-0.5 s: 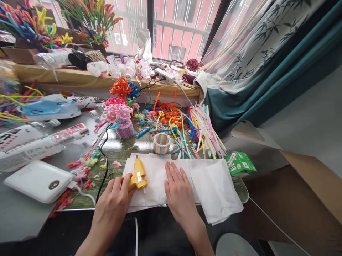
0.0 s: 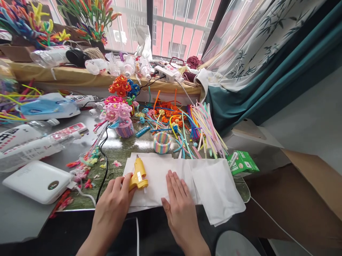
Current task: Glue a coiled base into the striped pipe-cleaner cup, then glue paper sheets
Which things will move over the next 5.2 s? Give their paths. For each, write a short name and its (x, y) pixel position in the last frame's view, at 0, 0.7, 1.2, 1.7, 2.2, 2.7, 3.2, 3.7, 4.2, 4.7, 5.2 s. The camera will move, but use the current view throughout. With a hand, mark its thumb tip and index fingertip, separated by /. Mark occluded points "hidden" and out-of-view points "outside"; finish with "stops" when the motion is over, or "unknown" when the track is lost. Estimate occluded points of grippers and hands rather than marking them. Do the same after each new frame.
yellow hot glue gun: (139, 176) (139, 176) (127, 175) (127, 174) (130, 177) (131, 178) (133, 179) (125, 174) (122, 173) (124, 176) (126, 178)
stack of white paper sheets: (218, 189) (217, 189) (219, 184) (249, 177) (200, 175) (212, 175) (197, 174) (195, 177) stops
left hand: (134, 185)/(131, 174) (133, 185)/(131, 174) (121, 186)/(119, 173) (122, 186)/(119, 174) (125, 188)/(123, 174) (126, 189)/(123, 176) (127, 190)/(124, 177) (118, 185)/(115, 172) (116, 185)/(114, 171) (116, 187)/(117, 172) (121, 189)/(122, 175)
right hand: (161, 198)/(166, 176) (225, 198)/(240, 188) (231, 186)/(236, 188) (268, 180)/(268, 176) (209, 184)/(217, 172) (225, 182)/(231, 177) (201, 186)/(203, 172) (205, 185)/(204, 175) (194, 196)/(187, 187) (190, 196)/(183, 189) (187, 196)/(182, 185)

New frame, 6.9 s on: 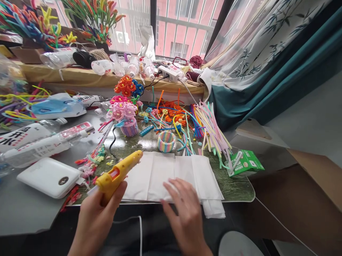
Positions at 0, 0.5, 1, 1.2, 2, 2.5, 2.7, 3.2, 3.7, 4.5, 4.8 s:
yellow hot glue gun: (116, 176) (158, 161) (161, 159) (161, 159) (160, 163) (162, 158) (162, 158) (161, 163) (159, 172) (156, 190) (156, 195)
stack of white paper sheets: (200, 179) (201, 174) (204, 173) (204, 173) (204, 174) (205, 174) (205, 174) (205, 175) (204, 174) (204, 177) (204, 177)
left hand: (126, 181)/(116, 197) (162, 169)/(157, 178) (164, 167)/(158, 175) (164, 167)/(158, 175) (164, 172)/(156, 180) (164, 167)/(157, 175) (164, 168)/(156, 176) (164, 173)/(154, 182) (161, 183)/(150, 193) (155, 203)/(145, 216) (154, 207)/(146, 220)
right hand: (165, 199)/(164, 185) (189, 191)/(184, 186) (185, 183)/(180, 176) (181, 181)/(177, 174) (178, 180)/(174, 172) (179, 180)/(174, 172) (179, 181)/(174, 172) (179, 180)/(175, 173) (180, 180)/(175, 173) stops

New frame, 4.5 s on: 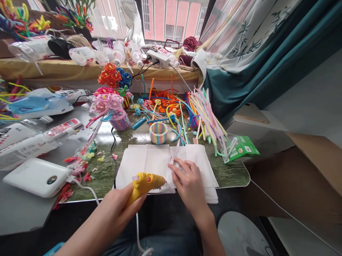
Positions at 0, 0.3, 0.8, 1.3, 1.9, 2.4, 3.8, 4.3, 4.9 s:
yellow hot glue gun: (146, 183) (145, 189) (136, 161) (136, 160) (137, 160) (137, 160) (133, 164) stops
stack of white paper sheets: (196, 167) (196, 167) (194, 166) (193, 165) (190, 166) (189, 167) (190, 170) stops
left hand: (145, 196)/(136, 209) (143, 201)/(136, 213) (124, 172)/(127, 160) (136, 176)/(137, 161) (135, 178)/(137, 162) (135, 177)/(138, 161) (156, 192)/(161, 181) stops
right hand: (174, 172)/(168, 165) (175, 172)/(169, 165) (181, 183)/(177, 178) (184, 184)/(178, 178) (178, 185)/(172, 181) (175, 186)/(169, 181) (168, 180)/(164, 164) (167, 182)/(164, 164) (170, 204)/(161, 184)

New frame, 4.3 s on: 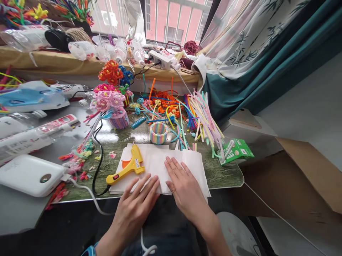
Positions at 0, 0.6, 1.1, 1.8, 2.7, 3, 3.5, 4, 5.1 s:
yellow hot glue gun: (134, 163) (134, 163) (134, 163) (133, 163) (114, 158) (118, 159) stops
white paper sheet: (152, 167) (152, 167) (152, 167) (152, 167) (161, 176) (165, 174) (160, 172) (160, 172) (156, 171)
stack of white paper sheets: (191, 171) (189, 171) (192, 170) (193, 177) (219, 170) (207, 169) (193, 175) (191, 175) (212, 171)
left hand: (157, 193)/(162, 181) (157, 193)/(161, 181) (155, 193)/(161, 184) (126, 173)/(127, 166) (108, 171)/(107, 160) (113, 171)/(112, 162) (127, 180)/(130, 171) (140, 186)/(145, 175) (140, 172)/(144, 172)
right hand: (167, 182)/(164, 164) (169, 204)/(161, 183) (162, 170)/(161, 156) (202, 186)/(208, 174) (236, 177)/(233, 171) (219, 180)/(213, 169) (196, 178)/(204, 165) (200, 182)/(197, 181) (223, 178)/(228, 168)

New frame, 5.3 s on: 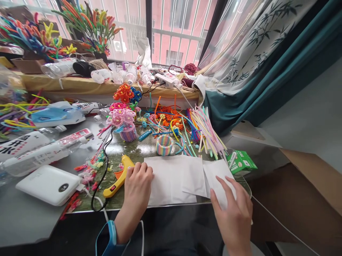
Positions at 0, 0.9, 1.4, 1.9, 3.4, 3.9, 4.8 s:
yellow hot glue gun: (126, 170) (126, 170) (126, 170) (126, 170) (146, 180) (144, 184) (138, 187)
white paper sheet: (166, 180) (168, 176) (161, 176) (164, 178) (154, 182) stops
stack of white paper sheets: (217, 181) (221, 184) (220, 182) (222, 185) (212, 188) (207, 187) (206, 187)
left hand: (150, 171)/(151, 176) (165, 198)/(172, 192) (161, 202)/(169, 188) (154, 199)/(162, 185) (138, 193)/(138, 178) (137, 199)/(136, 183) (130, 202)/(130, 187)
right hand: (215, 190)/(217, 178) (201, 195)/(202, 181) (204, 198)/(199, 185) (201, 202)/(199, 186) (170, 203)/(172, 183) (189, 205)/(179, 190) (182, 200)/(171, 192)

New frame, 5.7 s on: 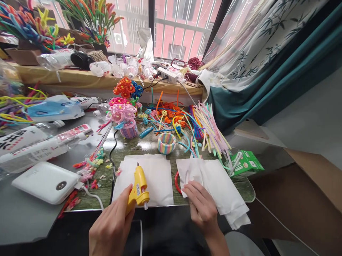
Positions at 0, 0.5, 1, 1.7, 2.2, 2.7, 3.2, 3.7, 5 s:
yellow hot glue gun: (139, 188) (141, 185) (141, 188) (140, 188) (137, 174) (159, 163) (159, 163) (159, 164) (158, 167)
left hand: (130, 203)/(131, 187) (132, 202)/(132, 187) (132, 202)/(133, 188) (132, 202)/(133, 187) (143, 187)/(141, 194) (161, 173)/(157, 180) (161, 172)/(156, 181) (160, 173)/(154, 183) (161, 178)/(152, 187)
right hand: (194, 197)/(181, 189) (185, 198)/(176, 191) (188, 198)/(183, 187) (181, 201)/(171, 191) (184, 197)/(177, 186) (194, 194)/(191, 181) (194, 194)/(191, 181) (193, 183)/(187, 170) (185, 182)/(171, 169)

